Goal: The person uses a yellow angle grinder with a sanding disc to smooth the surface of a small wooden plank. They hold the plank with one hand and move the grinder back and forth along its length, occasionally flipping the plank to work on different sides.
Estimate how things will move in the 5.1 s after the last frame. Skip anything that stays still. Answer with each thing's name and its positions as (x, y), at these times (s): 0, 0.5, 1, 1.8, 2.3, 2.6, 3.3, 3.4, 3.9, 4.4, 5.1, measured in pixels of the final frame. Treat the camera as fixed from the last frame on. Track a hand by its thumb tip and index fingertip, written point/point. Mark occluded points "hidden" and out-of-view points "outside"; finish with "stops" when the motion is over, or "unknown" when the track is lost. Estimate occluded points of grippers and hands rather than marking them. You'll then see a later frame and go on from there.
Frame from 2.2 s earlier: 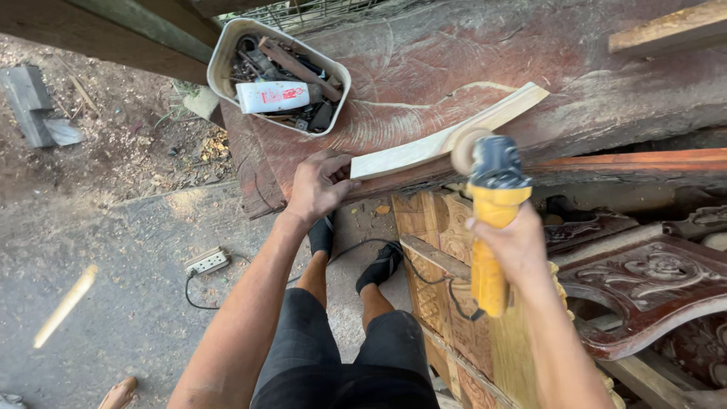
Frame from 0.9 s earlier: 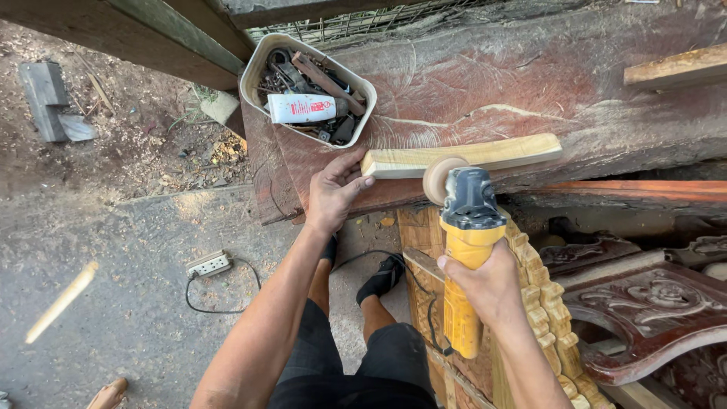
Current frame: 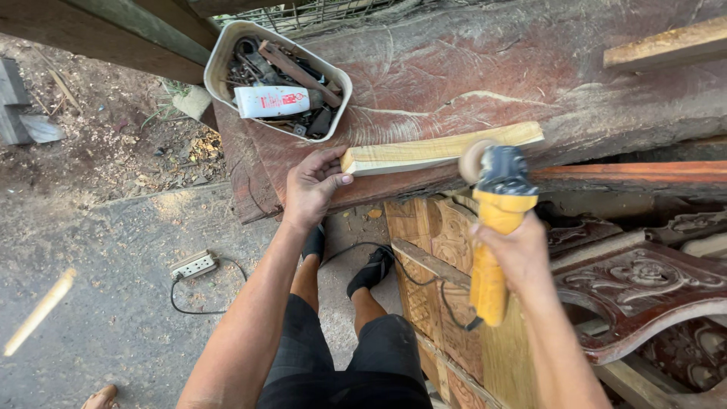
yellow angle grinder: (500, 222) (551, 228) (449, 233) (449, 244) (566, 252) (509, 246) (446, 243) (442, 255) (446, 278) (549, 235) (426, 243)
small curved wooden plank: (443, 150) (441, 150) (444, 155) (442, 164) (430, 153) (430, 142) (429, 155) (426, 161) (437, 166) (440, 167) (437, 143)
left hand: (350, 178)/(344, 149) (355, 182)/(340, 141) (351, 179)/(345, 156) (353, 185)/(342, 160) (340, 170)/(330, 146) (342, 169)/(329, 144) (340, 191)/(334, 171) (340, 193)/(336, 173) (347, 194)/(350, 177) (344, 195)/(348, 180) (343, 180)/(335, 155)
right hand: (474, 226)/(488, 207) (523, 231)/(541, 214) (424, 250)/(440, 223) (426, 256)/(441, 231) (541, 247)/(556, 237) (485, 252)/(501, 229) (421, 263)/(433, 232) (418, 277)/(427, 241) (421, 299)/(431, 258) (536, 228)/(533, 223) (403, 253)/(423, 224)

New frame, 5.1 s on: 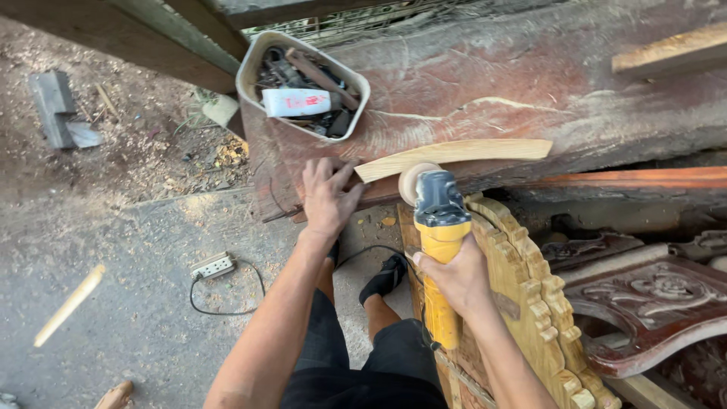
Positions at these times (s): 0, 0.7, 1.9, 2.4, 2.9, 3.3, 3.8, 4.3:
yellow angle grinder: (441, 247) (420, 225) (502, 223) (479, 208) (497, 216) (566, 214) (554, 210) (512, 257)
left hand: (362, 186)/(355, 162) (355, 188)/(349, 163) (366, 183)/(360, 161) (364, 183)/(359, 161) (371, 182)/(361, 160) (370, 182)/(365, 159) (359, 184)/(353, 163) (367, 192)/(343, 154)
right hand: (418, 255)/(438, 228) (401, 234)/(411, 215) (476, 224)/(489, 203) (455, 212)/(469, 190) (481, 218)/(494, 198) (544, 203)/(553, 194) (533, 209)/(541, 193) (489, 262)/(501, 237)

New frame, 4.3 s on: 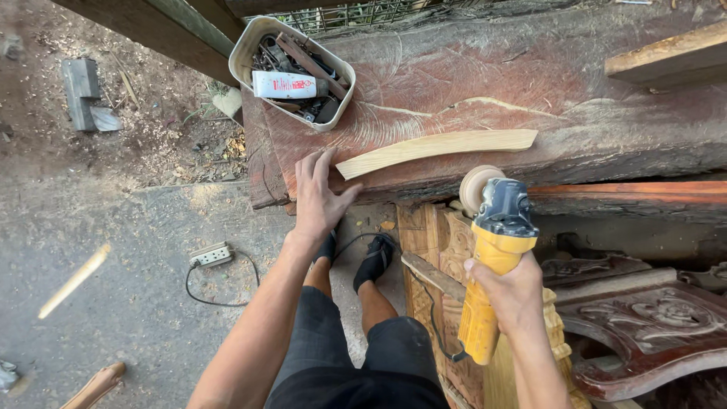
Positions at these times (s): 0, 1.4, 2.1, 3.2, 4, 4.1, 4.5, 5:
yellow angle grinder: (496, 259) (485, 211) (489, 206) (475, 205) (543, 200) (531, 211) (439, 248) (411, 244)
small curved wooden plank: (436, 145) (418, 151) (418, 153) (415, 153) (419, 151) (416, 151) (411, 161) (402, 161)
left hand: (356, 187)/(333, 147) (348, 177)/(342, 152) (348, 179)/(342, 153) (345, 179)/(337, 153) (346, 177)/(340, 152) (345, 176)/(339, 151) (331, 184)/(327, 160) (329, 182)/(323, 159)
right hand: (472, 263)/(487, 239) (460, 219)/(476, 198) (463, 215)/(481, 194) (451, 216)/(464, 198) (515, 201)/(536, 183) (505, 208)/(523, 192) (413, 252)/(431, 233) (385, 247)/(408, 226)

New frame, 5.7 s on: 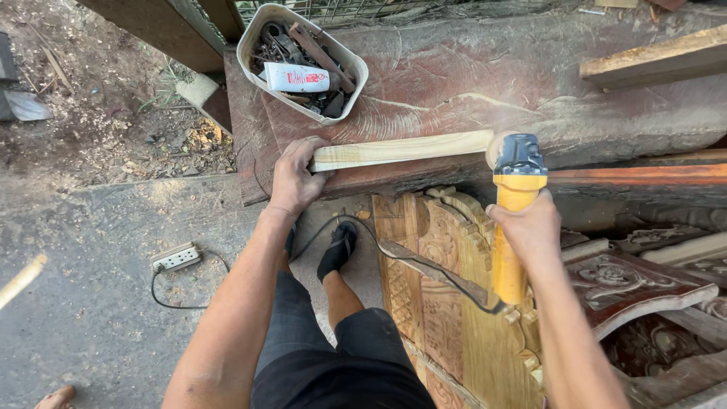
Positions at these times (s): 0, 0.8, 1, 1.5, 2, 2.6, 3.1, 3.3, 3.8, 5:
yellow angle grinder: (516, 207) (433, 213) (460, 208) (420, 216) (515, 206) (512, 192) (494, 196) (516, 195) (513, 185) (483, 188)
right hand: (491, 208)/(518, 197) (411, 221)/(425, 198) (438, 214)/(455, 193) (400, 226)/(412, 205) (490, 209)/(518, 193) (489, 195)/(504, 176) (472, 196)/(490, 178) (491, 198)/(509, 181) (491, 190)/(503, 173) (459, 195)/(467, 178)

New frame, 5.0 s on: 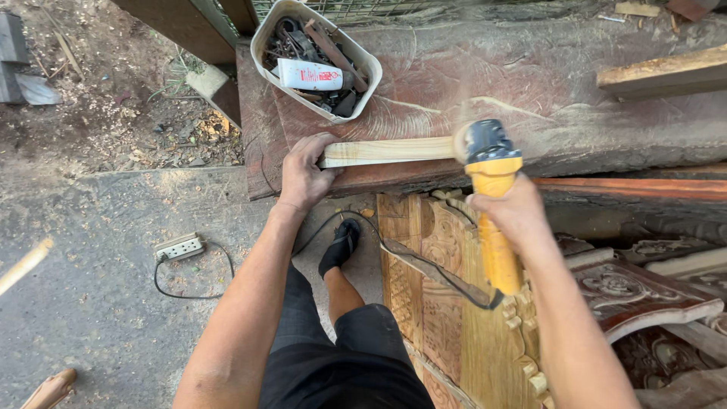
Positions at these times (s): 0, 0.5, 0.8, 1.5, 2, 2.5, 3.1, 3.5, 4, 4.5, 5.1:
yellow angle grinder: (494, 195) (472, 217) (426, 214) (543, 225) (513, 268) (476, 244) (495, 247) (474, 230) (522, 263) (522, 265) (484, 252)
small curved wooden plank: (413, 149) (415, 149) (413, 150) (415, 149) (410, 143) (390, 160) (391, 158) (386, 156) (437, 142) (444, 140) (448, 139)
left hand: (340, 168)/(335, 142) (339, 167)/(335, 142) (337, 168)/(334, 143) (339, 167)/(337, 139) (425, 162)/(424, 125) (398, 166)/(406, 151) (396, 168)/(404, 156) (398, 176)/(406, 149) (461, 151)/(446, 141) (440, 161)/(430, 177) (361, 172)/(358, 144)
right hand: (470, 201)/(479, 184) (448, 223)/(459, 203) (408, 225)/(421, 204) (519, 222)/(533, 210) (496, 267)/(508, 255) (456, 248)/(475, 225) (475, 251)/(489, 235) (453, 233)/(471, 211) (505, 258)/(519, 248) (501, 265)/(519, 253) (461, 255)/(472, 237)

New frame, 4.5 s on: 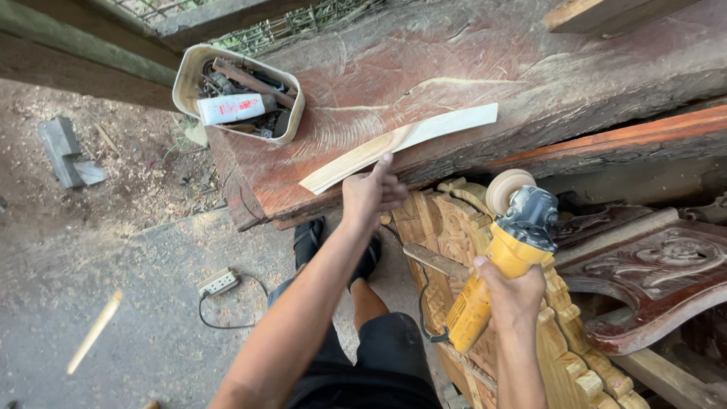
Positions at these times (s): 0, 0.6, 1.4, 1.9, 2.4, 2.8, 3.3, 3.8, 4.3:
yellow angle grinder: (505, 259) (444, 253) (406, 279) (452, 289) (583, 247) (517, 178) (410, 207) (532, 180) (502, 198)
small curved wooden plank: (398, 140) (388, 140) (385, 153) (386, 147) (386, 147) (386, 147) (396, 149) (391, 150) (389, 155)
left hand: (392, 163)/(393, 181) (314, 191)/(301, 167) (304, 202)/(293, 180) (326, 351)/(338, 320) (399, 231)/(389, 209) (338, 220)/(301, 194) (323, 198)/(310, 175) (326, 195)/(306, 172) (326, 189)/(304, 157)
right hand: (480, 263)/(502, 246) (419, 260)/(431, 239) (386, 287)/(399, 264) (431, 293)/(454, 267) (540, 245)/(575, 200) (482, 201)/(500, 159) (392, 224)/(401, 188) (504, 186)/(515, 163) (475, 209)/(488, 180)

